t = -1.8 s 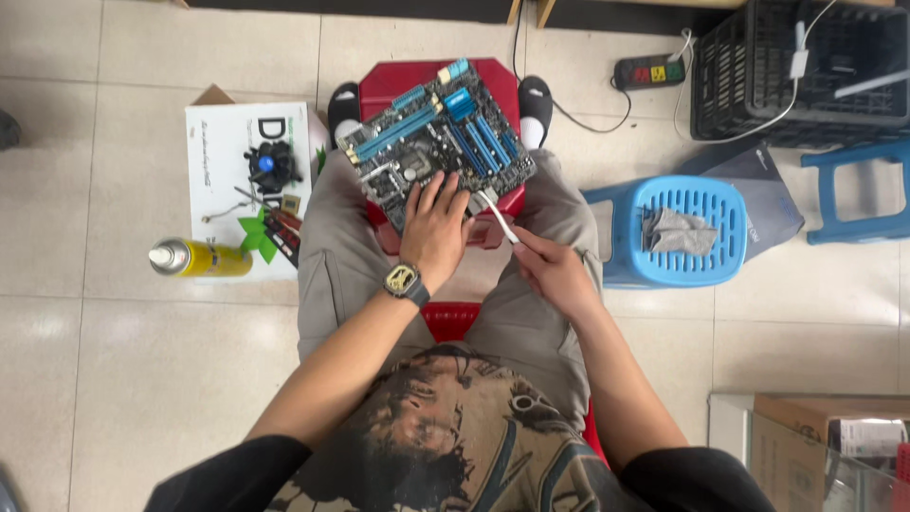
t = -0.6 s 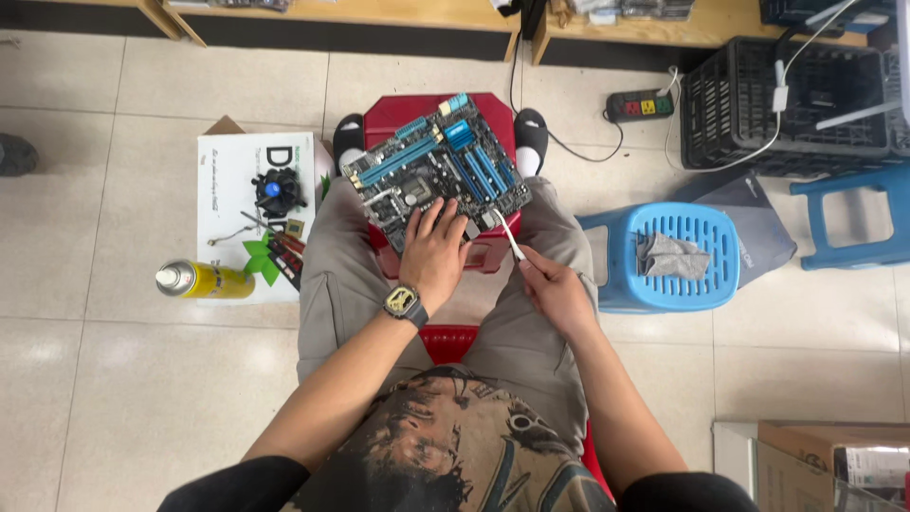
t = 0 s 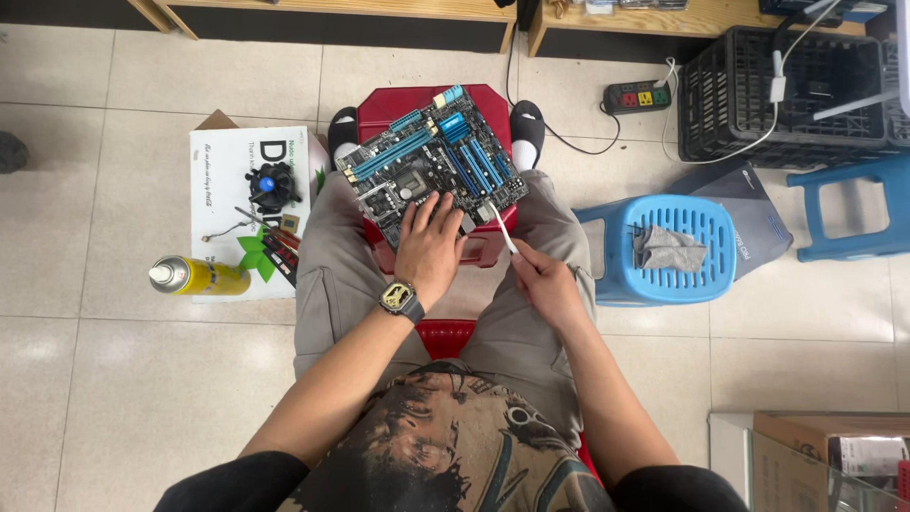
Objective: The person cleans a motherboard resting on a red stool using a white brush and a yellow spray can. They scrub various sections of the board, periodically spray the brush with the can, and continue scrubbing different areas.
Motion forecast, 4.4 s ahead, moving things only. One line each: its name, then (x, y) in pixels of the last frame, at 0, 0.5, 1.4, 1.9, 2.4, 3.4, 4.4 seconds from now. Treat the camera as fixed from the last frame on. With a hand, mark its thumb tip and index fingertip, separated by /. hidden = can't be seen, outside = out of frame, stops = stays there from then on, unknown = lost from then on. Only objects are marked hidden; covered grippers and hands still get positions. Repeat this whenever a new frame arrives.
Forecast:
black and blue motherboard: (434, 169) (434, 170) (425, 152) (423, 152) (427, 152) (409, 164) (422, 155)
white toothbrush: (512, 246) (512, 242) (500, 229) (488, 226) (501, 234) hidden (492, 237)
left hand: (466, 236)/(459, 215) (466, 234)/(460, 213) (453, 220)/(449, 195) (453, 218)/(449, 196) (453, 219)/(449, 197) (510, 253)/(530, 231) (456, 218)/(437, 188)
right hand: (517, 257)/(512, 242) (520, 256)/(514, 241) (504, 239)/(503, 225) (491, 239)/(490, 219) (506, 246)/(505, 232) (498, 230)/(487, 241) (498, 249)/(499, 235)

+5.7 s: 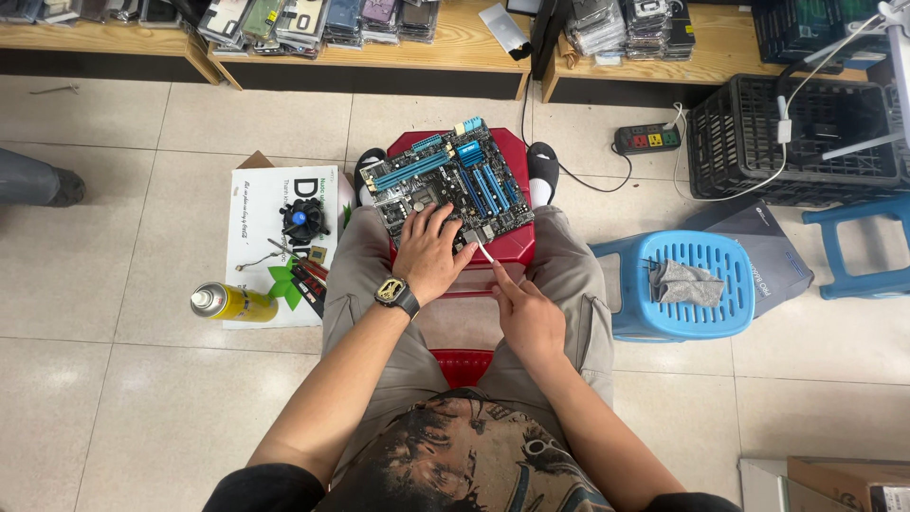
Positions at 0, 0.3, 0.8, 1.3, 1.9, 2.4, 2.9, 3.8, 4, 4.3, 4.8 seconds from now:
white toothbrush: (496, 266) (497, 268) (495, 276) (499, 282) (497, 276) (500, 274) (501, 282) stops
right hand: (499, 292)/(494, 266) (502, 289)/(495, 262) (497, 282)/(489, 270) (502, 290)/(502, 283) (498, 284)/(499, 273) (498, 283)/(498, 273) (502, 286)/(498, 276) (503, 293)/(497, 285) (498, 289)/(494, 284) (500, 281)/(495, 274) (497, 288)/(491, 291)

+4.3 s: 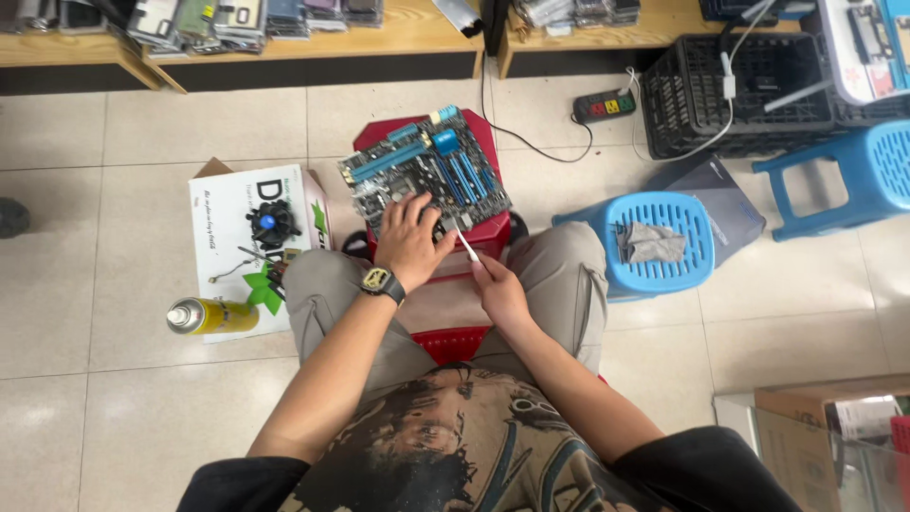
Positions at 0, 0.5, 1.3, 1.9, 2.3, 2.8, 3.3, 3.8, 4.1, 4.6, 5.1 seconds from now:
white toothbrush: (476, 262) (474, 266) (480, 273) (476, 267) (479, 259) (476, 259) (482, 258) (488, 252) (494, 253) (487, 246) (486, 252)
right hand: (477, 262)/(471, 256) (474, 269)/(469, 273) (479, 269)/(470, 282) (472, 265)/(474, 269) (479, 264)/(483, 268) (474, 261)/(479, 274) (481, 262)/(485, 268) (488, 244)/(482, 264) (493, 243)/(482, 269) (487, 239)/(476, 266) (481, 246)/(477, 268)

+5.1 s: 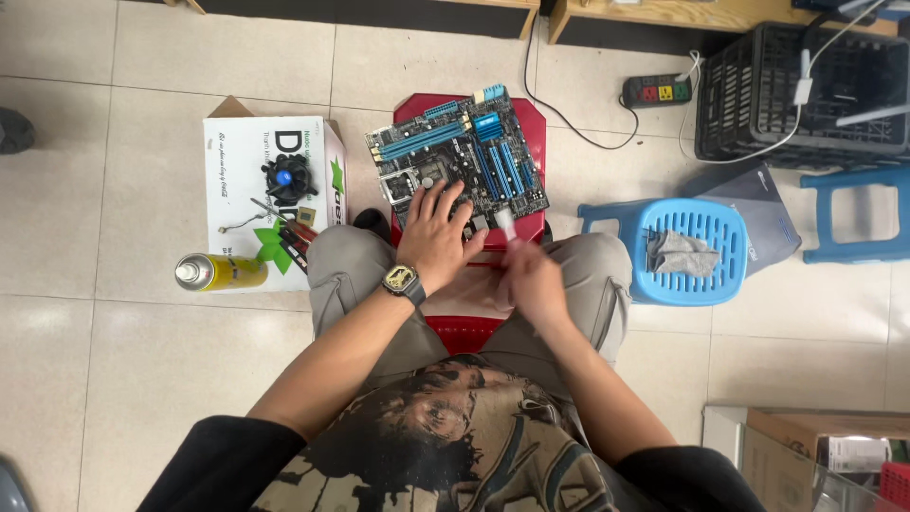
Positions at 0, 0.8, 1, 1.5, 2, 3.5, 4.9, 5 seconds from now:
white toothbrush: (515, 253) (530, 239) (530, 242) (519, 257) (498, 255) (502, 258) (506, 270) (509, 276)
right hand: (511, 246)/(502, 267) (534, 227)/(517, 254) (527, 229)/(523, 234) (516, 243)/(510, 246) (497, 266)/(488, 236) (502, 257)/(498, 235) (507, 255)/(494, 251) (508, 265)/(494, 258)

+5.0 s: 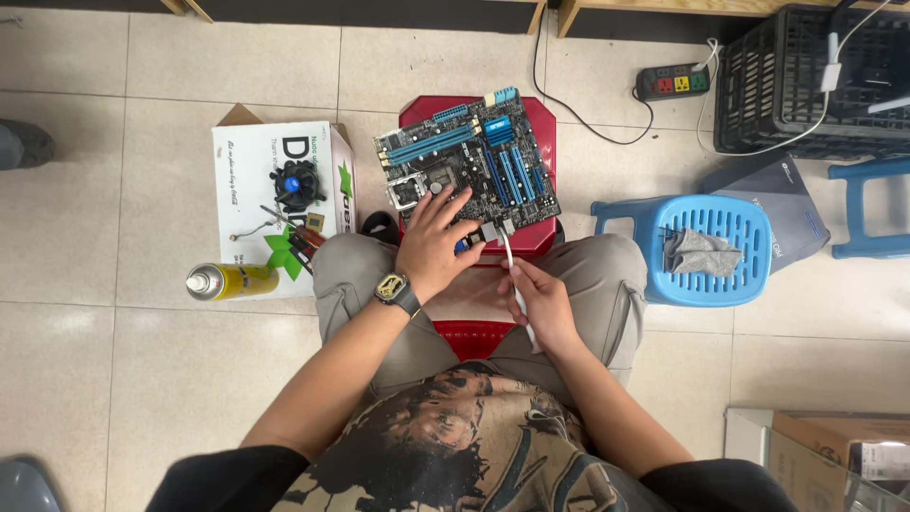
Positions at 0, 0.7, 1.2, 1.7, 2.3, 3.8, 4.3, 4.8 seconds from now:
white toothbrush: (516, 280) (512, 274) (512, 279) (517, 274) (503, 269) (509, 277) (511, 261) (508, 266)
left hand: (485, 240)/(476, 225) (485, 241)/(476, 227) (486, 244)/(476, 228) (491, 235)/(479, 215) (468, 250)/(464, 209) (472, 246)/(467, 209) (469, 250)/(457, 215) (488, 240)/(466, 211)

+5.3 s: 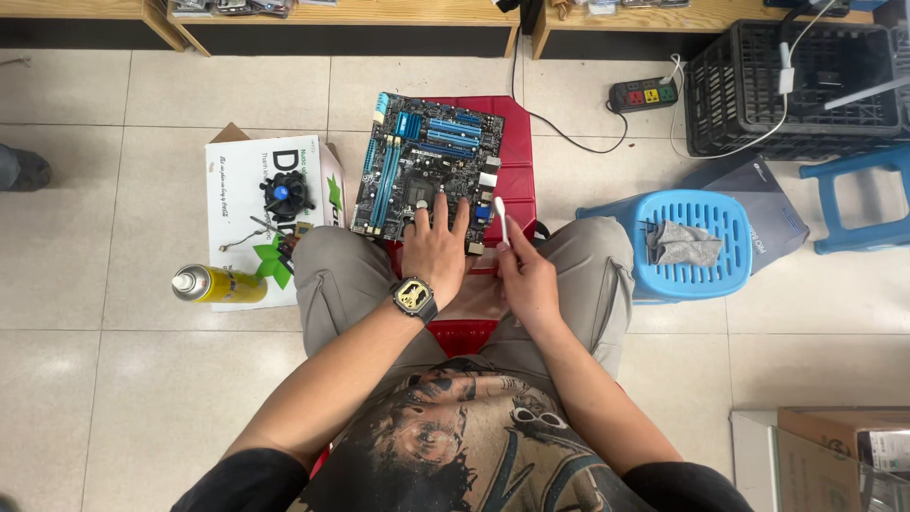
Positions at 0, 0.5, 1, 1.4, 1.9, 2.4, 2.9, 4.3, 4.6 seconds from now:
white toothbrush: (506, 243) (498, 249) (502, 234) (516, 239) (504, 244) (502, 240) (507, 248) (511, 274) (509, 242)
left hand: (473, 260)/(462, 202) (492, 261)/(476, 198) (470, 235)/(477, 197) (493, 254)/(478, 194) stops
right hand: (507, 248)/(511, 223) (490, 261)/(494, 226) (499, 240)/(505, 208) (515, 250)/(522, 222) (501, 247)/(500, 219) (495, 241)/(497, 214) (509, 233)/(506, 217) (511, 255)/(504, 238) (508, 244)/(508, 221)

